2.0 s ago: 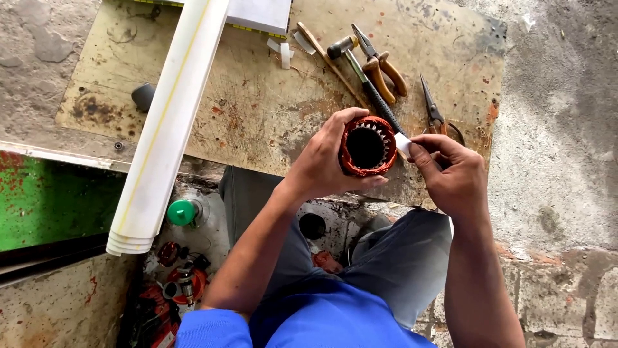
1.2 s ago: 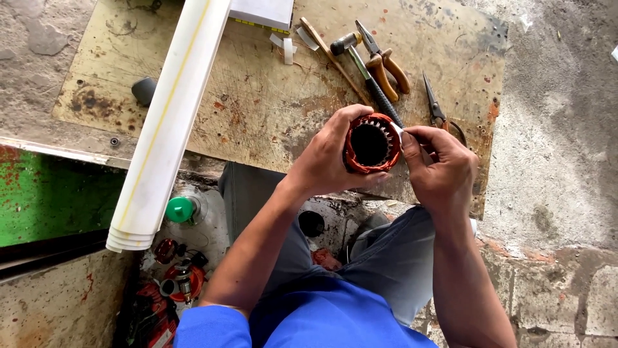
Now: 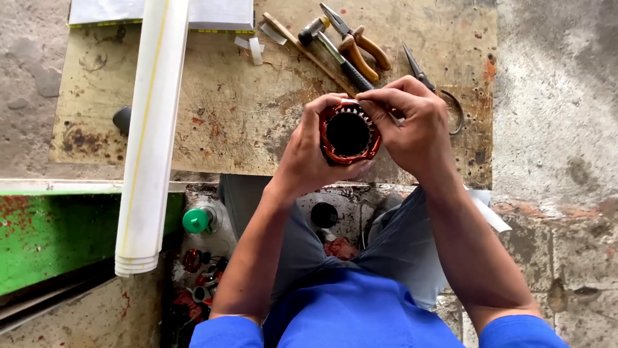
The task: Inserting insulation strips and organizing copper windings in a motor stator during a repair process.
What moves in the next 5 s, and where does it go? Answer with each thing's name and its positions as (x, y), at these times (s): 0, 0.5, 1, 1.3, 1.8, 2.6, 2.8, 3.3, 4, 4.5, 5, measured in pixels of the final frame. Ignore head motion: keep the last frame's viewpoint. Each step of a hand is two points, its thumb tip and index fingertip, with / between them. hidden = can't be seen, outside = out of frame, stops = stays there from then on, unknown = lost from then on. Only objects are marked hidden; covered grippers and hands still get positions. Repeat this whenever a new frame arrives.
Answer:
motor stator with copper windings: (349, 132) (348, 131) (343, 128) (336, 120) (335, 106) (347, 119) (351, 122) (355, 135) (342, 123) (328, 101) (333, 107)
long white insulation strip: (351, 102) (352, 100) (354, 105) (363, 116) (363, 127) (353, 110) (356, 107) (368, 108) (346, 103) (359, 124) (364, 129)
left hand: (369, 166)/(340, 99) (368, 167)/(338, 99) (368, 158)/(325, 101) (359, 144)/(324, 96) (325, 114)/(323, 105) (365, 160)/(332, 88) (326, 102)/(341, 97) (341, 101)/(339, 103) (356, 164)/(323, 97) (325, 117)/(319, 98) (326, 124)/(324, 106)
right hand: (364, 101)/(362, 95) (367, 100)/(363, 94) (366, 104)/(367, 97) (372, 113)/(377, 109) (375, 122)/(378, 119) (374, 117)/(369, 107) (379, 120)/(373, 106) (384, 125)/(381, 107) (362, 104)/(359, 98) (366, 120)/(374, 115) (376, 122)/(378, 117)

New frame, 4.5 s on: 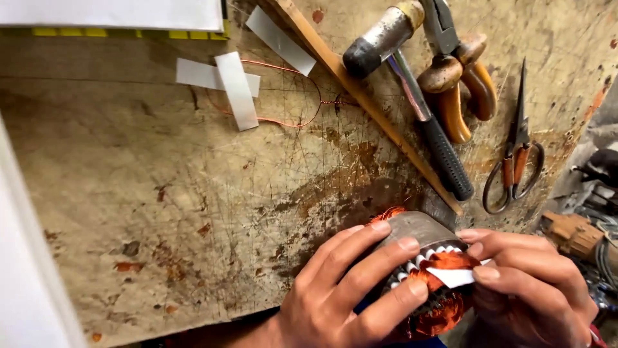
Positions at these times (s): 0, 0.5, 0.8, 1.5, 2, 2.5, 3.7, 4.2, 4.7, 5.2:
motor stator with copper windings: (425, 271) (422, 263) (421, 262) (424, 261) (455, 308) (463, 320) (458, 324) (452, 328) (444, 320) (435, 305)
long white insulation strip: (454, 277) (457, 281) (489, 293) (451, 279) (472, 279) (505, 302) (519, 308) (521, 318) (510, 308) (496, 293)
left hand: (417, 302)/(418, 285) (409, 298)/(417, 284) (412, 308)/(423, 287) (423, 307)/(427, 282) (456, 339)/(453, 290) (443, 332)/(484, 311) (530, 311)/(505, 276) (536, 316)/(504, 284) (520, 304)/(500, 281) (494, 279)/(497, 262)
right hand: (476, 290)/(484, 270) (488, 291)/(487, 270) (505, 312)/(511, 273) (505, 297)/(469, 276) (524, 318)/(508, 292) (516, 312)/(530, 309) (532, 316)/(534, 303) (542, 334)/(540, 316) (528, 320)/(533, 304) (515, 300)/(511, 304)

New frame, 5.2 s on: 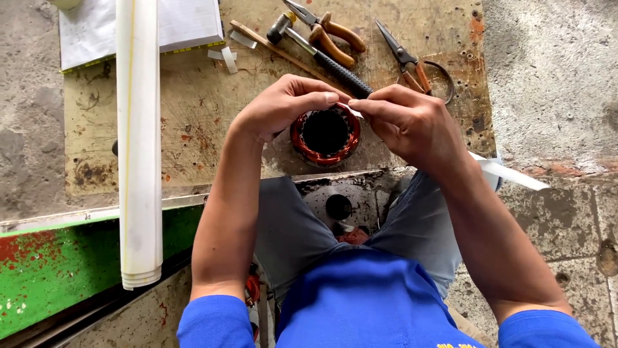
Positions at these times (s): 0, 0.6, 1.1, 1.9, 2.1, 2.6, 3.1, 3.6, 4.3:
long white insulation strip: (351, 110) (336, 102) (337, 103) (353, 109) (352, 107) (349, 106) (350, 117) (339, 106) (345, 108)
left hand: (336, 94)/(347, 93) (331, 96)/(344, 92) (335, 95)/(349, 92) (342, 93)/(357, 93) (340, 91)/(355, 96) (337, 90)/(352, 96) (333, 89)/(351, 101) (331, 93)/(338, 101) (319, 93)/(328, 93)
right hand: (365, 111)/(355, 108) (361, 111)/(340, 103) (361, 112)/(340, 102) (365, 111)/(358, 82) (364, 103)/(357, 82) (353, 100)/(348, 96) (354, 119)/(348, 112) (352, 128)/(339, 111) (353, 124)/(341, 113)

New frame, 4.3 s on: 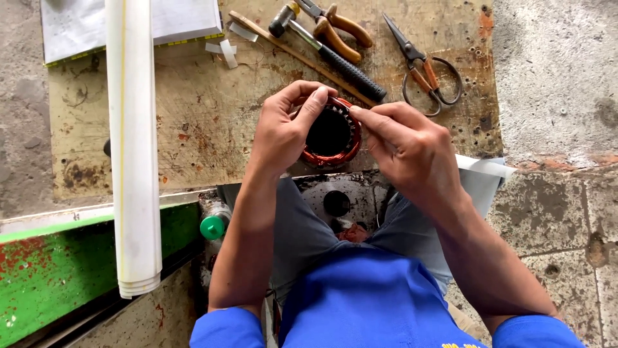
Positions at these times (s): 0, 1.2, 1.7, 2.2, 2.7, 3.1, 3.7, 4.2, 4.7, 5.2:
motor stator with copper windings: (329, 133) (343, 135) (339, 139) (340, 139) (340, 138) (349, 131) (355, 122) (358, 122) (360, 122) (357, 118)
long white insulation strip: (353, 109) (371, 118) (371, 119) (372, 119) (371, 124) (406, 143) (406, 136) (407, 133) (387, 111) (386, 100)
left hand: (326, 92)/(335, 92) (370, 176)/(363, 97) (355, 164)/(367, 101) (357, 161)/(366, 100) (358, 160)/(365, 99) (364, 161)/(372, 79) (383, 151)/(349, 72) (375, 149)/(364, 69) (379, 141)/(385, 80) (397, 134)/(362, 116)
right hand: (362, 126)/(350, 114) (379, 121)/(365, 107) (380, 111)/(374, 108) (379, 110)/(375, 105) (373, 130)/(370, 115) (380, 126)/(376, 97) (384, 117)/(380, 95) (386, 117)/(377, 88) (392, 122)/(391, 95) (400, 102)/(398, 92)

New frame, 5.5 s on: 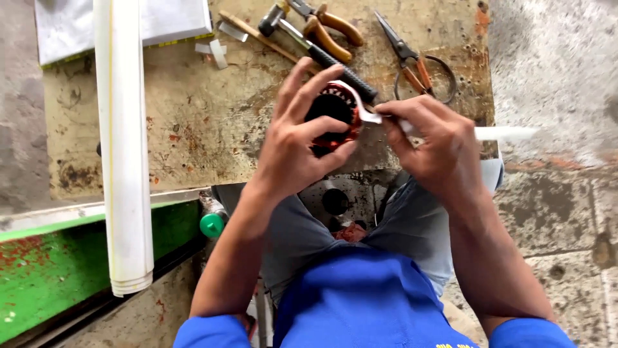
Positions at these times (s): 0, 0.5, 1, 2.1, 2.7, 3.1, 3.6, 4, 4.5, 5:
motor stator with copper windings: (332, 118) (341, 116) (342, 110) (328, 126) (328, 128) (332, 127) (331, 126) (328, 127) (328, 124) (336, 123)
long white insulation strip: (369, 115) (376, 120) (378, 122) (375, 120) (374, 121) (374, 121) (371, 118) (376, 127) (370, 126) (362, 124)
left hand: (354, 141)/(346, 126) (361, 138)/(356, 130) (362, 130)/(343, 120) (351, 122)/(340, 123) (348, 120)/(337, 120) (357, 122)/(336, 119) (353, 119)/(341, 120) (346, 117)/(332, 125) (361, 119)/(348, 117) (339, 158)/(364, 82)
right hand: (384, 123)/(382, 106) (386, 127)/(382, 116) (388, 130)/(382, 118) (384, 127)/(378, 116) (384, 128)/(378, 117) (384, 127)/(376, 117) (384, 126)/(378, 114) (382, 130)/(369, 118) (377, 134)/(363, 107) (367, 139)/(353, 102)

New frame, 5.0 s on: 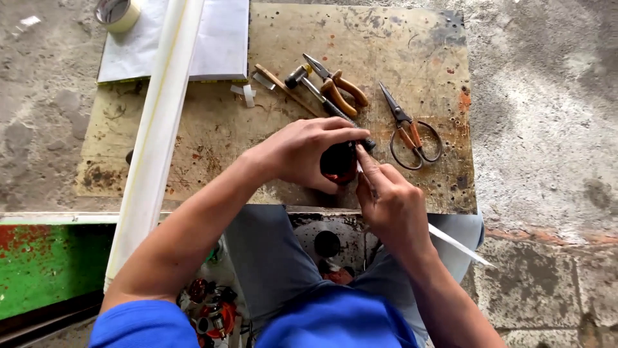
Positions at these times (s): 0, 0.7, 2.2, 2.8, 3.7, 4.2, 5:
motor stator with copper windings: (338, 162) (339, 165) (342, 164) (343, 163) (349, 160) (341, 164) (347, 177)
long white insulation strip: (360, 166) (364, 157) (365, 154) (360, 158) (380, 182) (366, 165) (371, 170)
left hand: (337, 193)/(365, 133) (341, 193)/(371, 129) (350, 191)/(365, 124) (355, 185)/(361, 122) (361, 190)/(362, 114) (349, 194)/(366, 136) (361, 175)/(385, 147)
right hand: (363, 179)/(354, 147) (373, 159)/(369, 150) (371, 144)/(366, 139) (360, 167)/(360, 153) (369, 163)/(362, 144) (366, 164)/(363, 152) (375, 171)/(368, 163)

